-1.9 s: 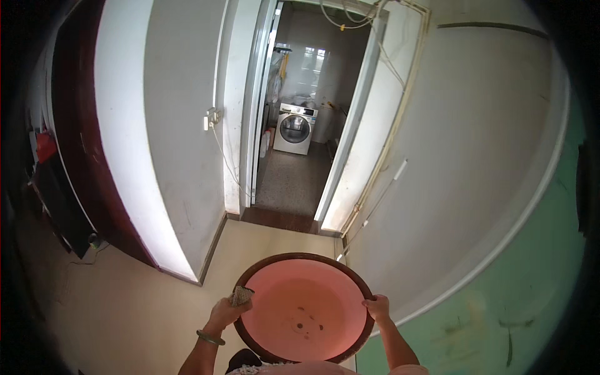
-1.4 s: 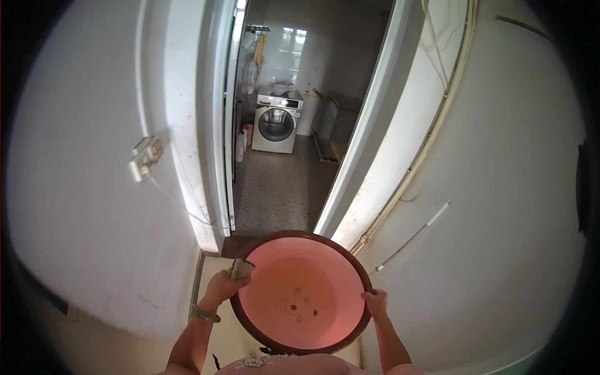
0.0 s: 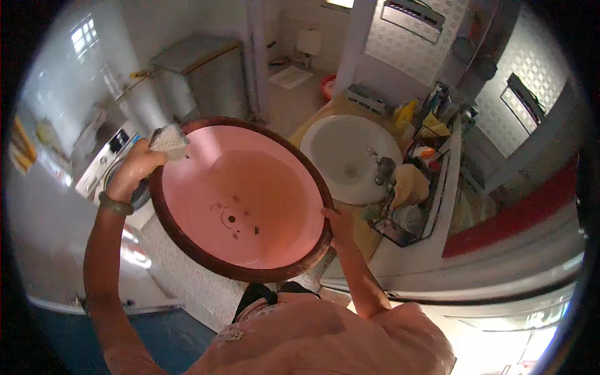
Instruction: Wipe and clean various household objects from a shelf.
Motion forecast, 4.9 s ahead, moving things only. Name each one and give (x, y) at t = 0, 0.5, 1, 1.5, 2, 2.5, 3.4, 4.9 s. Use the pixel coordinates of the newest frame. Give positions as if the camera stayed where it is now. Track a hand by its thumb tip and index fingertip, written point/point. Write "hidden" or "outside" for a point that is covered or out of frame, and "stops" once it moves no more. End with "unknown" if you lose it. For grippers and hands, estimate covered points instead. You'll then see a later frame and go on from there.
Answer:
pink basin with brown rim: (241, 200) (287, 133) (309, 111) (324, 107) (338, 85) (222, 14) (194, 38) hidden
beige cleaning cloth with dark trim: (170, 142) (287, 56) (336, 52) (388, 85) (384, 48) (173, 1) hidden (343, 165)
left hand: (170, 156)/(176, 142) (282, 60)/(276, 57) (322, 55)/(330, 58) (377, 78)/(380, 75) (373, 46)/(375, 45) (185, 10)/(187, 5) (264, 101)/(270, 100) (358, 149)/(356, 160)
right hand: (324, 209)/(324, 208) (329, 197)/(328, 202) (322, 177)/(317, 179) (309, 169)/(302, 171) (315, 165)/(318, 165) (315, 163)/(318, 160) (357, 212)/(367, 211) (344, 157)/(352, 165)

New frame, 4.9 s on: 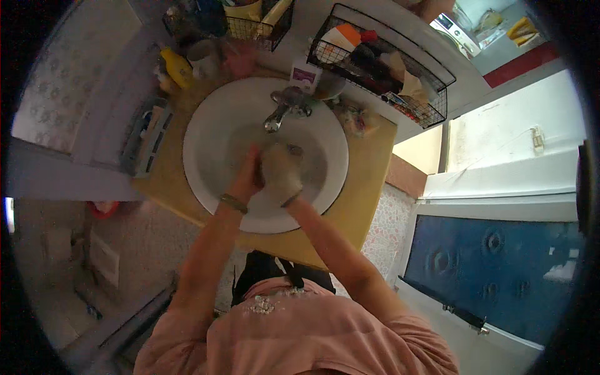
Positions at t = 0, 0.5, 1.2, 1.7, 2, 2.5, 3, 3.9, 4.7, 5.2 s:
beige cleaning cloth with dark trim: (278, 171) (279, 171) (263, 163) (267, 173) (286, 154) (254, 154) (269, 155) (268, 168) hidden hidden
right hand: (263, 170)/(269, 158) (310, 177)/(303, 167) (265, 147)/(257, 148) (313, 144)/(310, 137) (301, 134)/(299, 128) (251, 167)/(254, 156) (275, 156)/(280, 149) (399, 213)/(394, 211) (502, 159)/(510, 156) (522, 145)/(529, 145)

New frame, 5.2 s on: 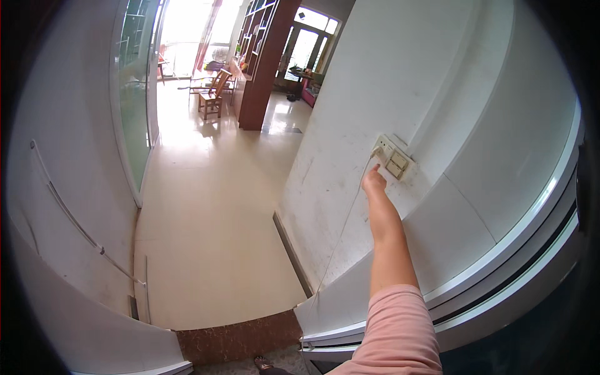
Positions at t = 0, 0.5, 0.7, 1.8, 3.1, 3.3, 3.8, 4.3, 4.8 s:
right hand: (369, 176)/(379, 162) (267, 365)/(264, 359) unknown

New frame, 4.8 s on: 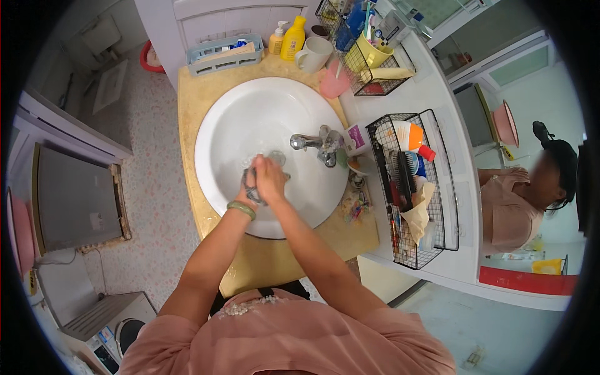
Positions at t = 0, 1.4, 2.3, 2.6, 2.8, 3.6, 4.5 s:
beige cleaning cloth with dark trim: (254, 185) (257, 173) (289, 206) (277, 217) (269, 209) (273, 172) (272, 159)
left hand: (256, 166)/(266, 163) (249, 150)/(266, 153) (281, 156)/(283, 160) (284, 164)/(282, 167) (276, 165)/(276, 160) (280, 158)/(280, 167) (281, 151)/(286, 162)
right hand: (254, 166)/(250, 161) (358, 210)/(366, 203) (297, 209)/(296, 206) (288, 222)/(288, 217) (282, 214)/(281, 211) (284, 163)/(287, 168) (273, 158)/(277, 162)

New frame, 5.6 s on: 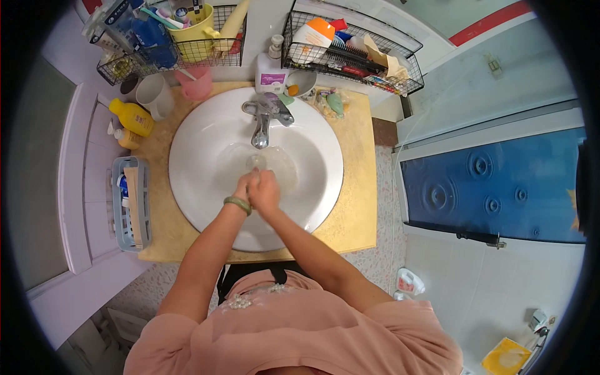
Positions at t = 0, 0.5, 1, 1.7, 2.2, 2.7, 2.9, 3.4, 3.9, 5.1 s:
beige cleaning cloth with dark trim: (256, 180) (260, 183) (274, 181) (253, 178) (240, 180) (263, 185) (265, 171) (264, 173) (274, 180) (268, 178)
green soap bar: (335, 103) (335, 103) (335, 103) (335, 103) (335, 103) (335, 103) (335, 103) (331, 99) (269, 177) hidden
left hand: (258, 165)/(268, 171) (265, 171)/(274, 174) (265, 165)/(270, 169) (235, 163)/(235, 166) (249, 172)/(257, 171) (257, 163)/(267, 168) (246, 158)/(265, 162) (239, 155)/(265, 155) (257, 158)/(271, 160) (255, 163)/(261, 166)
right hand: (255, 173)/(260, 174) (260, 159)/(266, 161) (271, 162)/(277, 166) (271, 164)/(275, 160) (236, 173)/(240, 172) (260, 160)/(265, 164) (296, 147)/(298, 143) (328, 104)/(329, 91) (286, 162)/(285, 154) (265, 178)/(264, 179)

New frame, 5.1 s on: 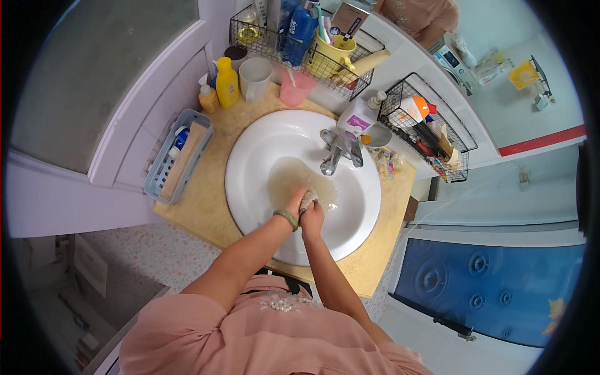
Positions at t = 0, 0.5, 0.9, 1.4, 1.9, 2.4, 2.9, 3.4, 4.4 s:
beige cleaning cloth with dark trim: (307, 201) (314, 188) (317, 203) (304, 211) (296, 206) (299, 192) (298, 191) (315, 204) (305, 214)
left hand: (302, 182)/(305, 187) (308, 178)/(308, 179) (316, 199)/(322, 190) (312, 189)/(317, 193) (293, 177)/(302, 181) (296, 183)/(304, 186) (302, 183)/(307, 183) (295, 184)/(309, 197) (311, 188)/(319, 192)
right hand: (308, 199)/(304, 200) (308, 195)/(300, 196) (324, 188)/(316, 189) (314, 194)/(312, 199) (299, 195)/(297, 193) (297, 196)/(298, 197) (304, 192)/(302, 194) (328, 181)/(318, 181) (314, 187)/(313, 186)

